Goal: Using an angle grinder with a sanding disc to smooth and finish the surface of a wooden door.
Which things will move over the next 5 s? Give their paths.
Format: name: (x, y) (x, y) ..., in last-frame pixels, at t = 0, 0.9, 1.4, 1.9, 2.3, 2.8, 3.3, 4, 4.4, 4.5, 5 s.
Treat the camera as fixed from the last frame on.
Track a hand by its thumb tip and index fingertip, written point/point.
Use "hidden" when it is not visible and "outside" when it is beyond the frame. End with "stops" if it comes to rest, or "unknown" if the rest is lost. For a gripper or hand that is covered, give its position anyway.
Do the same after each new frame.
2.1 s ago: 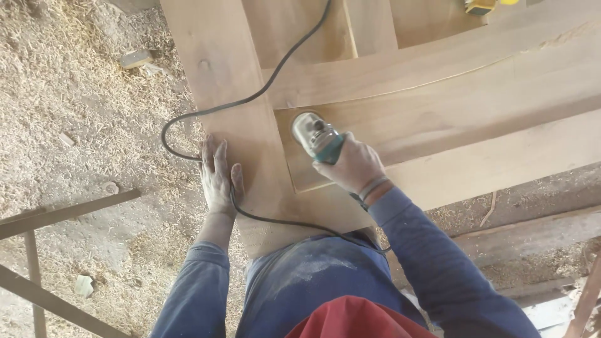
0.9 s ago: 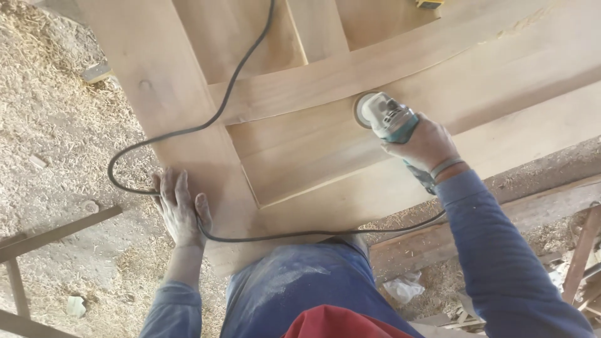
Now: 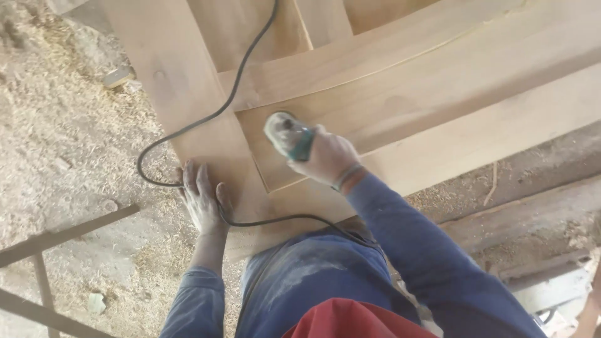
teal angle grinder: (297, 143) (424, 92) (522, 63) (359, 130) (368, 122) (494, 87) (457, 105) (390, 128) (460, 104) (467, 104) (536, 79)
black power cord: (175, 185) (204, 180) (210, 187) (212, 188) (211, 188) (211, 188) (213, 194) (212, 193) (210, 191) stops
left hand: (221, 182)/(204, 163) (250, 173)/(231, 155) (249, 177)/(231, 161) (250, 178)/(234, 163) (246, 180)/(233, 165) (249, 179)/(233, 165) (250, 182)/(233, 168) (247, 183)/(234, 168) (247, 180)/(232, 167) stops
right hand: (293, 162)/(317, 141) (418, 115)/(438, 98) (493, 80)/(507, 76) (354, 144)/(377, 128) (367, 139)/(389, 117) (476, 107)/(491, 95) (436, 121)/(451, 109) (387, 147)/(406, 122) (449, 127)/(472, 108) (456, 127)/(479, 109) (504, 95)/(517, 92)

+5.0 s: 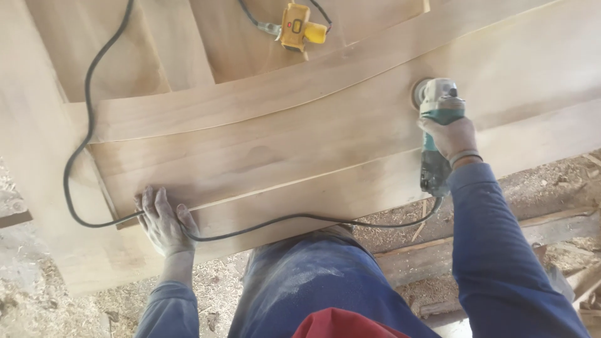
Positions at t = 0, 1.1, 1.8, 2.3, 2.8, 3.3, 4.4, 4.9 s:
teal angle grinder: (440, 113) (382, 161) (409, 137) (289, 171) (347, 162) (411, 142) (317, 165) (401, 139)
black power cord: (135, 215) (134, 218) (134, 220) (131, 216) (148, 215) (186, 198) (223, 203) (273, 195)
left hand: (178, 203)/(162, 189) (177, 204)/(162, 188) (178, 207)/(158, 192) (175, 203)/(161, 188) (191, 208)/(178, 188) (230, 194)/(215, 174) (265, 206)/(260, 191) (295, 212)/(289, 197)
right hand: (417, 126)/(428, 123) (378, 178)/(400, 162) (392, 150)/(402, 141) (289, 187)/(311, 169) (349, 182)/(366, 161) (405, 165)/(422, 141) (315, 187)/(334, 161) (382, 154)/(395, 135)

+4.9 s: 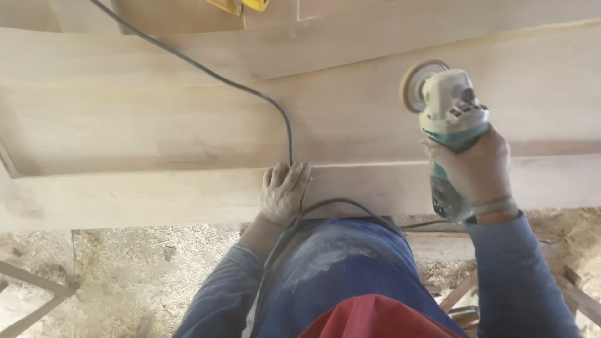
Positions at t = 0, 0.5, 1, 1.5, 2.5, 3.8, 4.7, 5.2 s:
teal angle grinder: (454, 133) (404, 134) (269, 147) (233, 165) (275, 165) (378, 180) (356, 170) (452, 177)
black power cord: (291, 160) (243, 164) (88, 213) (92, 247) (90, 243) (113, 205) (178, 165) (183, 167)
left hand: (309, 183)/(308, 165) (262, 187)/(257, 171) (100, 225)/(108, 207) (96, 254)/(111, 234) (93, 250)/(112, 231) (122, 218)/(141, 195) (220, 184)/(203, 164) (224, 187)/(208, 165)
right hand: (427, 144)/(446, 128) (396, 144)/(393, 123) (250, 149)/(258, 151) (211, 170)/(226, 168) (256, 169)/(268, 164) (366, 188)/(360, 172) (351, 187)/(375, 173) (434, 190)/(451, 184)

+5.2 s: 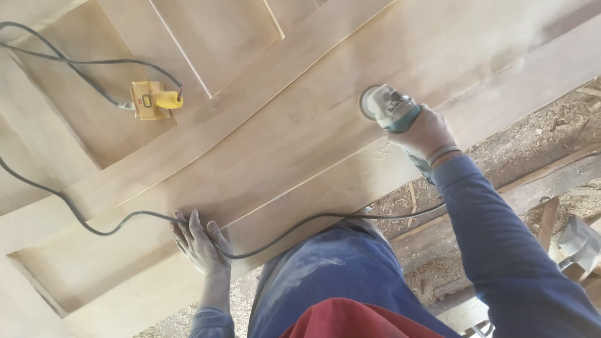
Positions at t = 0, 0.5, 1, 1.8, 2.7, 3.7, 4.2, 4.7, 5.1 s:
teal angle grinder: (398, 114) (327, 126) (289, 162) (409, 103) (365, 135) (465, 88) (321, 135) (402, 98) (458, 70)
black power cord: (173, 220) (172, 215) (175, 215) (188, 185) (191, 187) (188, 184) (187, 190) (186, 192) (183, 195)
left hand: (211, 220)/(194, 210) (213, 219)/(196, 208) (214, 221)/(197, 208) (227, 196)/(205, 181) (230, 198)/(209, 184) (224, 198)/(205, 185) (223, 202)/(204, 188) (222, 204)/(202, 191) (222, 205)/(199, 193)
right hand: (388, 134)/(404, 120) (322, 142)/(340, 128) (295, 181)/(311, 158) (400, 125)/(421, 110) (362, 154)/(385, 139) (439, 103)/(452, 99) (332, 149)/(344, 129) (402, 119)/(421, 100) (444, 93)/(460, 81)

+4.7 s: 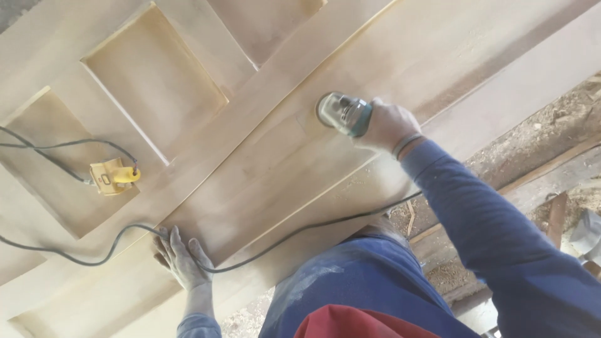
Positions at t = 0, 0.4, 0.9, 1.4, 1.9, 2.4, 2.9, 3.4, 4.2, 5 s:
teal angle grinder: (351, 116) (402, 83) (386, 90) (290, 151) (319, 117) (400, 58) (285, 139) (310, 140) (244, 176) (333, 84)
black power cord: (156, 232) (153, 236) (154, 234) (158, 229) (147, 238) (139, 243) (136, 244) (139, 248) (140, 245) (165, 248)
left hand: (192, 239)/(173, 228) (194, 241)/(171, 230) (193, 238)/(171, 228) (194, 236)/(174, 225) (186, 242)/(167, 233) (178, 246)/(158, 237) (174, 248)/(156, 239) (173, 251)/(156, 243) (175, 248)/(156, 238) (199, 246)/(181, 237)
right hand: (354, 137)/(371, 116) (392, 106)/(408, 93) (375, 111)/(388, 102) (296, 171)/(312, 150) (321, 138)/(337, 115) (376, 78)/(394, 71) (286, 162)/(304, 137) (314, 162)/(327, 135) (257, 187)/(264, 162) (337, 110)/(351, 78)

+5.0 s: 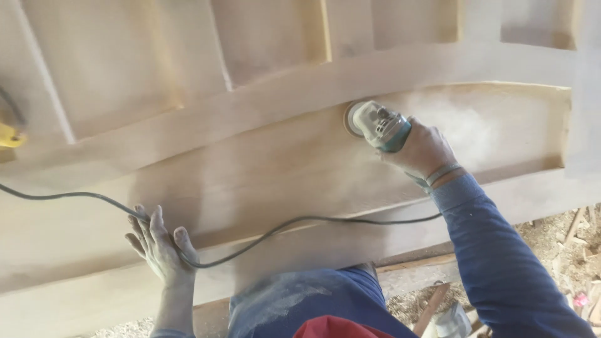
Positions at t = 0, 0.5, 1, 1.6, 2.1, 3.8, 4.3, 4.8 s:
teal angle grinder: (386, 130) (454, 125) (420, 141) (334, 133) (461, 117) (529, 129) (455, 143) (332, 161)
black power cord: (137, 215) (144, 206) (148, 212) (150, 209) (148, 213) hidden hidden (180, 209)
right hand: (380, 154)/(402, 133) (436, 141)/(452, 131) (400, 152)/(415, 145) (334, 148)/(356, 135) (442, 130)/(457, 126) (504, 132)/(515, 135) (440, 155)/(451, 151) (338, 182)/(357, 166)

